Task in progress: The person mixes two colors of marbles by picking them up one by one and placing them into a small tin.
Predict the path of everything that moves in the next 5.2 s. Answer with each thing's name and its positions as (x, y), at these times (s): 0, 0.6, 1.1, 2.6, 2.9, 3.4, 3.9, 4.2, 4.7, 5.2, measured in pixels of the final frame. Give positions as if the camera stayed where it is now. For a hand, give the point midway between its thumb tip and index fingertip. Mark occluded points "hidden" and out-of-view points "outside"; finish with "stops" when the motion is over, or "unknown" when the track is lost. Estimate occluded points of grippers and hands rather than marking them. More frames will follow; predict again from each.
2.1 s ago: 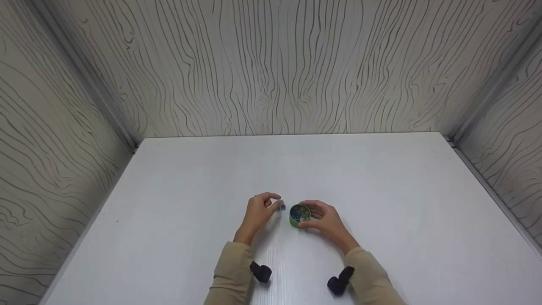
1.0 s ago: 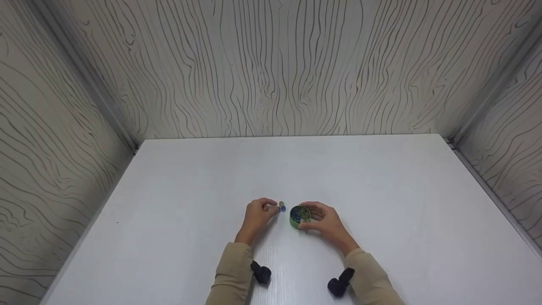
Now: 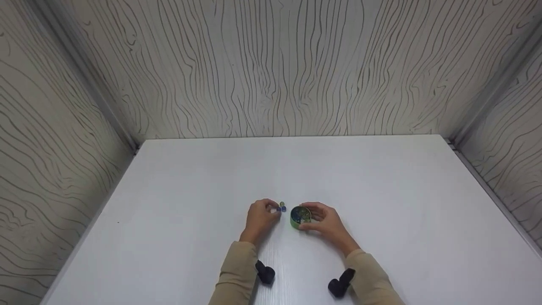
blue glass marble: (279, 209) (279, 210) (279, 210) (287, 206) (290, 207) (293, 210) (295, 211) (297, 213) hidden hidden
left hand: (286, 218) (286, 217) (285, 218) (295, 214) (298, 216) (300, 217) (302, 219) (303, 220) (300, 218) (297, 218)

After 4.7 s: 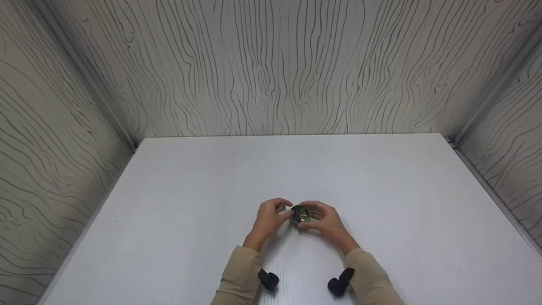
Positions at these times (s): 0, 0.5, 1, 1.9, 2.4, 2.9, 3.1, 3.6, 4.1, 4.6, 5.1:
left hand: (299, 217) (296, 217) (291, 216) stops

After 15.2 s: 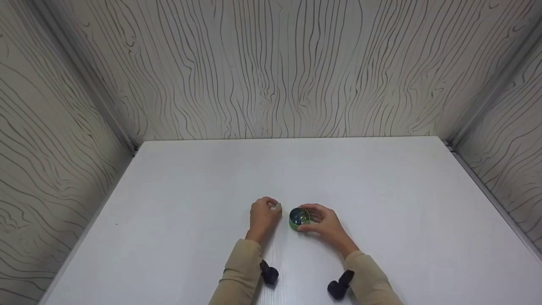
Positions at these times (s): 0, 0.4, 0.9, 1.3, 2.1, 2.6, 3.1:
green glass marble: (279, 205) (277, 204) (280, 203) (282, 202) (287, 208) (291, 211) hidden
left hand: (285, 213) (284, 212) (286, 211) (288, 210) (294, 216) (298, 220) unknown

